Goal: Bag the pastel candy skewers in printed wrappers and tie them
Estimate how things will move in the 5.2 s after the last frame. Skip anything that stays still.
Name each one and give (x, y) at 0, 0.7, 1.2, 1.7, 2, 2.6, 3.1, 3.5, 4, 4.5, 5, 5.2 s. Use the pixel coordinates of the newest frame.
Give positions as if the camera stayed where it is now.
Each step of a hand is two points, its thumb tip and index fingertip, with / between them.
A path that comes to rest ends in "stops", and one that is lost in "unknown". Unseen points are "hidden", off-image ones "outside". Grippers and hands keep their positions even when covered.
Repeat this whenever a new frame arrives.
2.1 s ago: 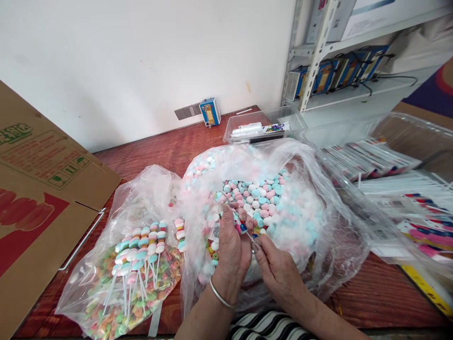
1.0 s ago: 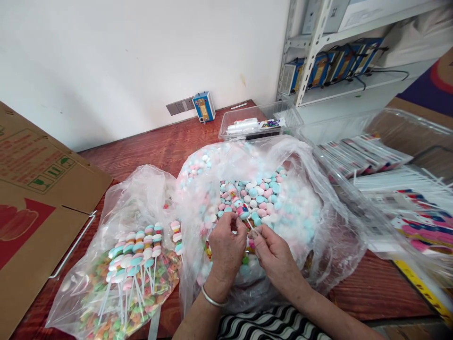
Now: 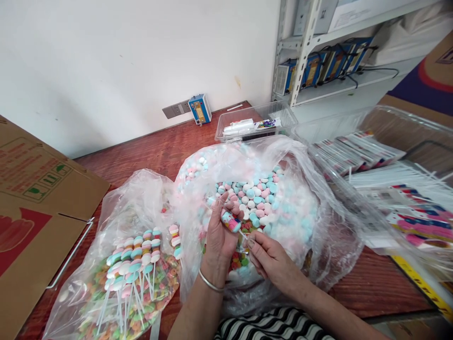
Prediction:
pastel candy skewer in printed wrapper: (231, 223) (249, 225) (242, 227) (268, 213) (276, 212) (251, 218) (252, 214) (253, 207) (258, 209) (268, 202) (266, 204) (262, 207)
left hand: (222, 200)/(228, 197) (241, 203)/(246, 209) (221, 201)/(240, 209) (267, 208)/(272, 215) (287, 232)/(280, 222) (256, 226)/(256, 228) (259, 221)/(262, 228) (261, 217)/(266, 230) (261, 213)/(255, 208) (260, 213)/(255, 219) (266, 212)/(264, 214) (268, 214)/(257, 212)
right hand: (248, 237)/(252, 251) (249, 228)/(244, 231) (250, 230)/(249, 238) (274, 230)/(277, 242) (290, 246)/(284, 254) (263, 228)/(262, 232) (264, 222)/(262, 223) (265, 219)/(265, 224) (267, 215)/(267, 225) (265, 220)/(267, 230) (272, 216)/(270, 220) (271, 219)/(267, 215)

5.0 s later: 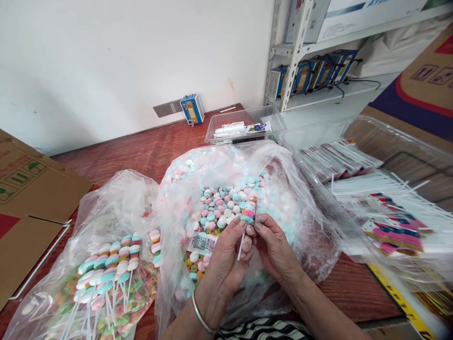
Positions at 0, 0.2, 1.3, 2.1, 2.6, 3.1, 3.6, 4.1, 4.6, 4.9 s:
pastel candy skewer in printed wrapper: (249, 211) (245, 213) (247, 213) (221, 219) (225, 218) (224, 231) (224, 227) (236, 245) (238, 259) (241, 257)
left hand: (247, 219)/(247, 221) (250, 222)/(240, 218) (245, 227)/(240, 219) (225, 199)/(223, 200) (240, 211)/(240, 212) unknown
right hand: (255, 223)/(253, 227) (253, 226)/(251, 221) (250, 229)/(250, 236) (251, 247)/(246, 240) (248, 249)/(244, 256) (243, 260)/(245, 275) (242, 249)/(242, 249) (250, 258)/(249, 264) (249, 273)/(248, 280) (255, 275)/(253, 282)

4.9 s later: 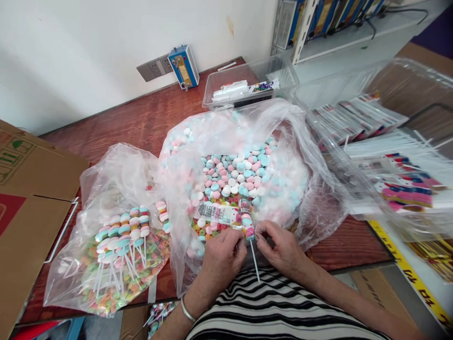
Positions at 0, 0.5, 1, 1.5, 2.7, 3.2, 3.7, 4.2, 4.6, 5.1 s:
pastel candy skewer in printed wrapper: (247, 221) (250, 229) (248, 239) (248, 245) (242, 224) (248, 197) (237, 200) (237, 198) (241, 194) (243, 191)
left hand: (241, 242)/(249, 244) (241, 252)/(248, 255) (239, 262)/(250, 268) (246, 271)/(252, 277) (227, 195)/(230, 194) (246, 210)/(234, 200) (234, 213)/(234, 204) (235, 210)/(235, 203) (236, 204)/(239, 201) (239, 201)/(245, 201)
right hand: (260, 235)/(259, 241) (269, 251)/(269, 258) (270, 259)/(268, 271) (272, 267)/(269, 279) (250, 234)/(251, 251) (255, 210)/(257, 222) (245, 222)/(242, 230) (243, 219)/(241, 235) (252, 226)/(244, 205) (244, 229)/(244, 199)

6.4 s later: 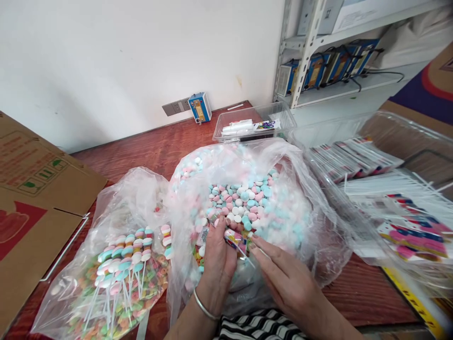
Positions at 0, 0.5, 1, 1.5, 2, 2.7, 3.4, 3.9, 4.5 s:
pastel candy skewer in printed wrapper: (234, 239) (242, 229) (239, 237) (235, 238) (237, 228) (241, 230) (244, 224) (244, 227) (244, 228)
left hand: (227, 215)/(227, 216) (240, 226)/(233, 215) (242, 244)/(243, 229) (238, 240)/(239, 232) (235, 233)/(238, 234) (238, 238)/(244, 236) (238, 233)/(241, 236) (241, 234)/(245, 230) (244, 239)/(249, 236)
right hand: (264, 265)/(245, 248) (259, 251)/(248, 236) (250, 251)/(242, 235) (249, 252)/(236, 235) (246, 250)/(237, 233) (253, 254)/(240, 238) (252, 252)/(243, 238) (258, 249)/(245, 238) (255, 248)/(241, 239)

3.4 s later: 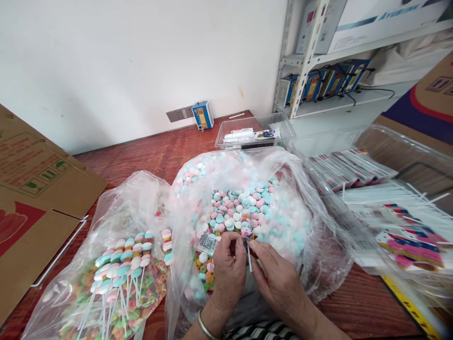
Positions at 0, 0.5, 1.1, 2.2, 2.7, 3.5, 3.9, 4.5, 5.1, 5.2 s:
pastel candy skewer in printed wrapper: (246, 230) (246, 232) (246, 234) (250, 231) (242, 233) (234, 231) (235, 239) (234, 261) (238, 253) (233, 249)
left hand: (240, 239)/(243, 242) (243, 240)/(247, 236) (246, 245)/(251, 242) (266, 251)/(270, 254) (255, 249)/(265, 248) (253, 244)/(255, 243) (256, 252)/(258, 248) unknown
right hand: (254, 258)/(245, 244) (260, 256)/(247, 244) (256, 255)/(243, 245) (263, 265)/(253, 260) (261, 268)/(258, 283) (267, 258)/(262, 266) (261, 249)/(258, 256) (266, 281)/(263, 284) (275, 304)/(273, 313) (307, 317)/(306, 328)

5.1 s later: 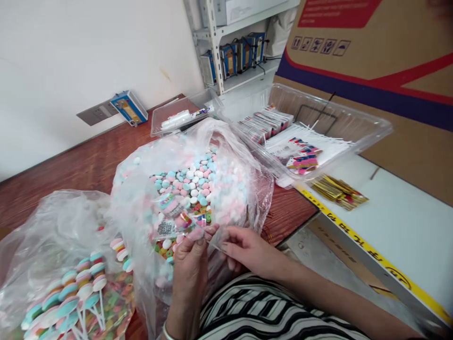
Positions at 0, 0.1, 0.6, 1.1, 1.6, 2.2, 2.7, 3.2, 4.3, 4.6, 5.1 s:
pastel candy skewer in printed wrapper: (185, 219) (179, 217) (199, 215) (228, 209) (216, 205) (214, 204) (211, 202) (201, 201) (191, 199) (196, 193) (198, 196)
left hand: (205, 237)/(203, 234) (202, 235)/(199, 231) (212, 235)/(217, 242) (209, 230)/(217, 232) (208, 230)/(213, 235) (198, 226)/(206, 221) (200, 228)/(203, 220) (194, 220)/(195, 217) (193, 218)/(193, 219) (191, 221)/(194, 219) (191, 226)/(195, 218)
right hand: (224, 241)/(226, 249) (250, 236)/(252, 244) (272, 225)/(271, 230) (221, 231)/(219, 237) (208, 225)/(206, 228) (209, 222)/(208, 227) (209, 217)/(210, 225) (201, 222)/(200, 223) (199, 221)/(198, 227) (197, 214)/(197, 223) (193, 215)/(196, 224)

